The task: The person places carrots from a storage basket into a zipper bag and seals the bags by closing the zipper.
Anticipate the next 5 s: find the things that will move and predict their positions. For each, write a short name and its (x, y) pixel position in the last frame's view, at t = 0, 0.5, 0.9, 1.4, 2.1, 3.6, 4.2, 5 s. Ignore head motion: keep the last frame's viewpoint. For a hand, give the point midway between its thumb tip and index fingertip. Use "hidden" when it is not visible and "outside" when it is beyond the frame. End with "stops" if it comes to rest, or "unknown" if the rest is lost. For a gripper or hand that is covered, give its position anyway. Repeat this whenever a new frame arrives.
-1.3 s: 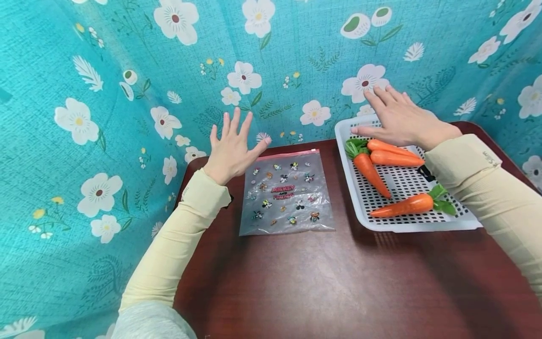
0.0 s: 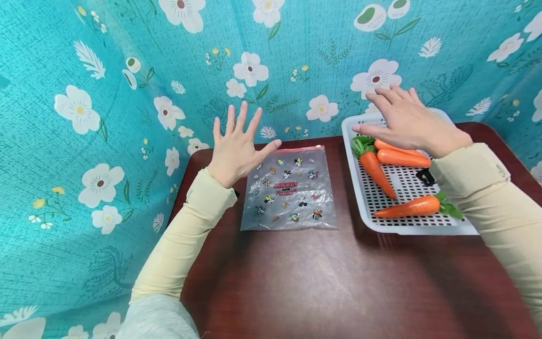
clear printed zipper bag with red seal: (289, 188) (289, 188) (289, 188) (289, 188) (287, 188) (286, 201) (285, 205) (286, 206)
right hand: (369, 108) (363, 112) (360, 144) (323, 179) (313, 198) (318, 220) stops

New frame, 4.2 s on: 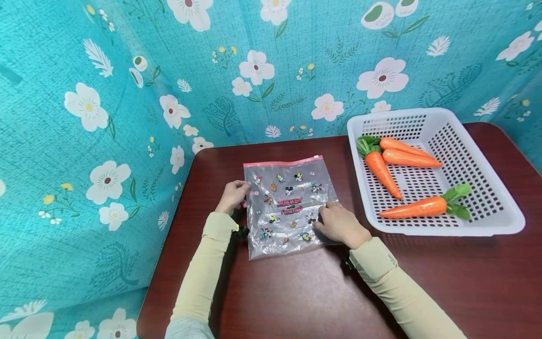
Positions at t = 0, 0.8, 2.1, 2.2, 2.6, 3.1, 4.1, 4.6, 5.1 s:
clear printed zipper bag with red seal: (290, 204) (290, 206) (301, 192) (304, 196) (314, 206) (324, 216) (331, 232) stops
left hand: (255, 185) (260, 180) (282, 180) (287, 186) (305, 212) (315, 226) (310, 181) (308, 183) (308, 202)
right hand: (324, 222) (323, 221) (326, 154) (330, 150) (331, 154) (332, 162) (317, 179) (315, 180) (319, 178)

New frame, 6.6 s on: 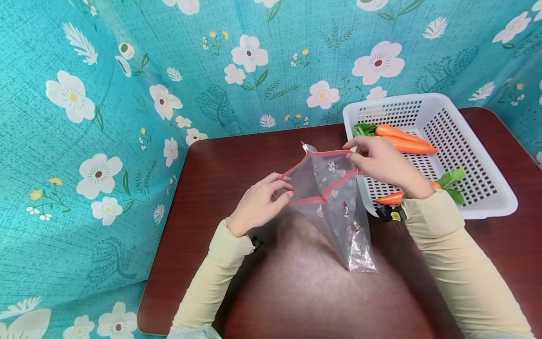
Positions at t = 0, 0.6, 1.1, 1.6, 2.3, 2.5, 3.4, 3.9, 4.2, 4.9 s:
left hand: (297, 193) (294, 190) (293, 189) (293, 190) (300, 188) (300, 188) (300, 178) stops
right hand: (350, 153) (363, 152) (363, 164) (365, 170) (363, 167) (365, 161) (377, 136) (374, 147) stops

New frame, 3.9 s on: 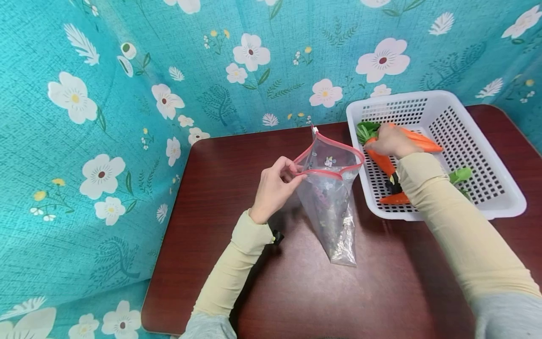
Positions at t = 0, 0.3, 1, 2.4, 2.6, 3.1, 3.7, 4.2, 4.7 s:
orange carrot with short green stalks: (382, 160) (381, 159) (380, 160) (380, 161) (381, 160) (384, 159) (385, 153) (387, 143) (392, 131)
right hand: (379, 146) (376, 147) (378, 150) (378, 144) (378, 144) (383, 145) (385, 131) (396, 119) (403, 106)

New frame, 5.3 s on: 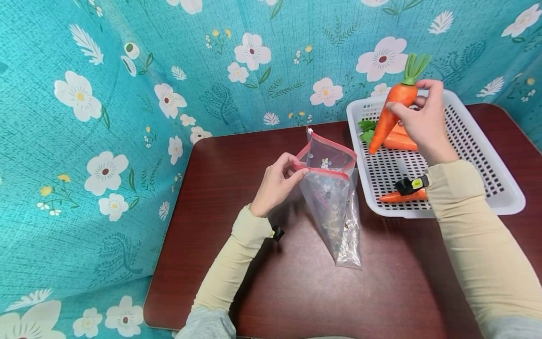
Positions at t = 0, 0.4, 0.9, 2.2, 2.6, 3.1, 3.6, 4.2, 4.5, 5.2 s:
clear printed zipper bag with red seal: (332, 199) (332, 199) (332, 198) (333, 198) (333, 196) (333, 195) (331, 194) (331, 192) (331, 190) (331, 183)
orange carrot with short green stalks: (391, 116) (392, 107) (378, 111) (349, 131) (343, 140) (337, 155) (337, 164) (322, 205) (322, 204) (327, 198)
right hand: (407, 94) (415, 86) (404, 88) (363, 108) (353, 118) (341, 131) (338, 141) (341, 142) (355, 132) (363, 133)

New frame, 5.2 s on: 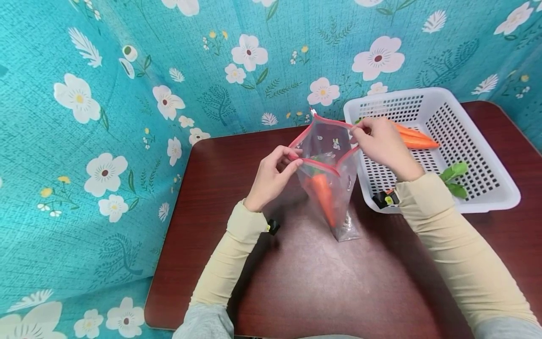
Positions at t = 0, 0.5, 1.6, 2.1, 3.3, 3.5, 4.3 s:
orange carrot with short green stalks: (324, 196) (332, 195) (311, 198) stops
left hand: (304, 160) (302, 161) (298, 161) (310, 167) (319, 168) stops
right hand: (359, 131) (369, 128) (359, 151) (368, 156) (411, 163) (417, 167) (425, 186)

